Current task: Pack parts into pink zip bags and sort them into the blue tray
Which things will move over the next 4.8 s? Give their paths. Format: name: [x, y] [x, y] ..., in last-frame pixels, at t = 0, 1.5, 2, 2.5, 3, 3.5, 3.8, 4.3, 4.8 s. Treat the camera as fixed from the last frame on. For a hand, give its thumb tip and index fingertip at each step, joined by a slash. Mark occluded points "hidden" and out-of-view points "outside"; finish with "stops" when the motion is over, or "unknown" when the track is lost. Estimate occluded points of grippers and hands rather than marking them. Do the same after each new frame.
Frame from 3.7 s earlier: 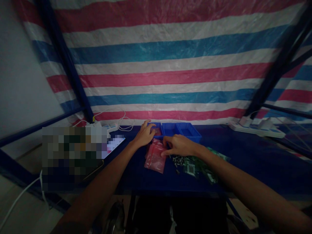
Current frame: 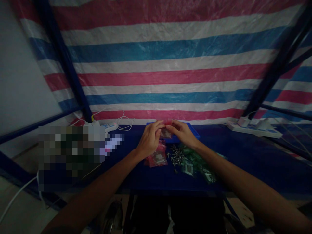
pink zip bag with a small part: [165, 131] [164, 127] [162, 127] [163, 123] [165, 123] [163, 122] [162, 125] [163, 123] [165, 125]
left hand: [160, 131]/[163, 121] [156, 129]/[161, 124] [158, 125]/[156, 131] [157, 124]/[160, 128] [154, 128]/[160, 120] [158, 126]/[158, 127] [158, 126]/[156, 129] [156, 124]/[161, 127] [156, 128]/[161, 122]
right hand: [166, 126]/[168, 130] [170, 127]/[169, 123] [167, 125]/[170, 125] [172, 123]/[171, 123] [170, 123]/[173, 124] [171, 124]/[171, 125] [168, 124]/[172, 127] [174, 122]/[172, 123] [171, 122]/[172, 122]

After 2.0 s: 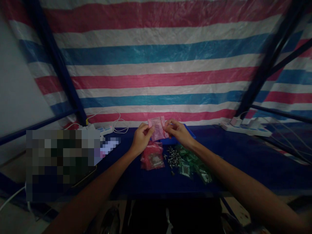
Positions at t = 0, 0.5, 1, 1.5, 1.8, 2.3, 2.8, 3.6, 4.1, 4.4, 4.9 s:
left hand: [154, 127]/[152, 133] [153, 126]/[156, 130] [150, 130]/[156, 122] [154, 128]/[154, 130] [154, 128]/[153, 131] [152, 126]/[157, 129] [152, 130]/[157, 124] [154, 127]/[153, 130] [153, 127]/[157, 124] [151, 127]/[153, 121] [147, 132]/[150, 127]
right hand: [163, 127]/[166, 126] [168, 124]/[167, 125] [166, 124]/[169, 126] [167, 126]/[167, 127] [164, 126]/[168, 129] [170, 124]/[168, 125] [167, 124]/[168, 124] stops

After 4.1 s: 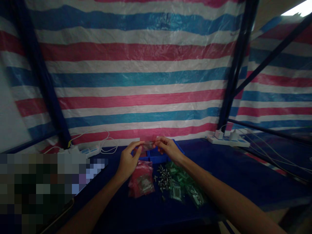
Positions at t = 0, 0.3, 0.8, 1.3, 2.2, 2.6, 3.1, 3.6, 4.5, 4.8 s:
pink zip bag with a small part: [148, 144] [144, 142] [141, 148] [141, 152] stops
pink zip bag with a small part: [144, 184] [144, 184] [144, 184] [144, 184] [144, 184] [144, 184] [144, 184] [143, 183] [149, 155] [147, 153]
left hand: [141, 147]/[145, 143] [139, 147]/[141, 140] [136, 151]/[139, 146] [136, 151]/[137, 151] [140, 151]/[142, 153] [140, 152]/[143, 154] [142, 152]/[144, 156] [142, 152]/[144, 153] [143, 149]/[144, 147] [145, 150]/[144, 151]
right hand: [155, 143]/[155, 144] [154, 144]/[153, 143] [154, 144]/[153, 142] [154, 145]/[152, 143] [148, 169]/[147, 169] [148, 181]/[146, 169] [148, 174]/[148, 167] [150, 168]/[148, 167] [153, 145]/[156, 145] [152, 144]/[156, 143]

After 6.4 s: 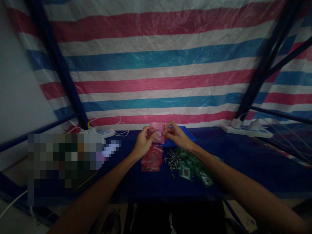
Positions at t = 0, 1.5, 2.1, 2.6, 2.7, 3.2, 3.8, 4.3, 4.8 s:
left hand: [157, 133]/[155, 129] [148, 127]/[153, 129] [149, 133]/[156, 126] [153, 135]/[156, 129] [153, 134]/[155, 130] [153, 131]/[152, 133] stops
right hand: [162, 133]/[166, 129] [163, 130]/[163, 131] [164, 127]/[169, 133] [164, 128]/[165, 128] stops

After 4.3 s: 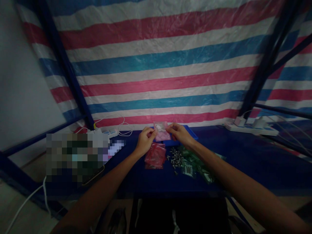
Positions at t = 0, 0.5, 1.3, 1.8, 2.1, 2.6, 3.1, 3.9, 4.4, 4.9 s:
left hand: [156, 130]/[156, 134] [155, 128]/[156, 133] [155, 132]/[160, 130] [155, 134]/[158, 126] [155, 133]/[158, 130] [155, 134]/[159, 132] [153, 134]/[158, 130] [159, 130]/[158, 134] [151, 125]/[154, 123] [154, 127]/[159, 130]
right hand: [165, 128]/[169, 130] [165, 129]/[168, 130] [169, 125]/[170, 129] [167, 127]/[171, 130] [166, 128]/[171, 132] [167, 129]/[167, 126] [167, 130]/[166, 129] [165, 127]/[170, 133] [165, 127]/[169, 130] [171, 123]/[170, 127]

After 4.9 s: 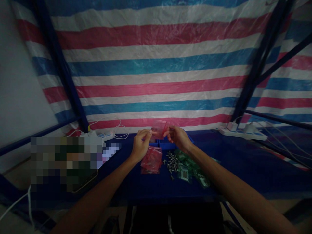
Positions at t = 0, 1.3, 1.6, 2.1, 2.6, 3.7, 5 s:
pink zip bag with a small part: [159, 129] [160, 135] [157, 132] [157, 132] [158, 136] [158, 132] [157, 132]
left hand: [151, 131]/[156, 134] [152, 137]/[156, 131] [152, 135]/[154, 133] [152, 133]/[151, 136] [149, 132]/[149, 136] [152, 135]/[152, 133] [153, 132]/[153, 136]
right hand: [168, 127]/[167, 131] [164, 129]/[167, 126] [167, 128]/[166, 130] [162, 130]/[166, 133] stops

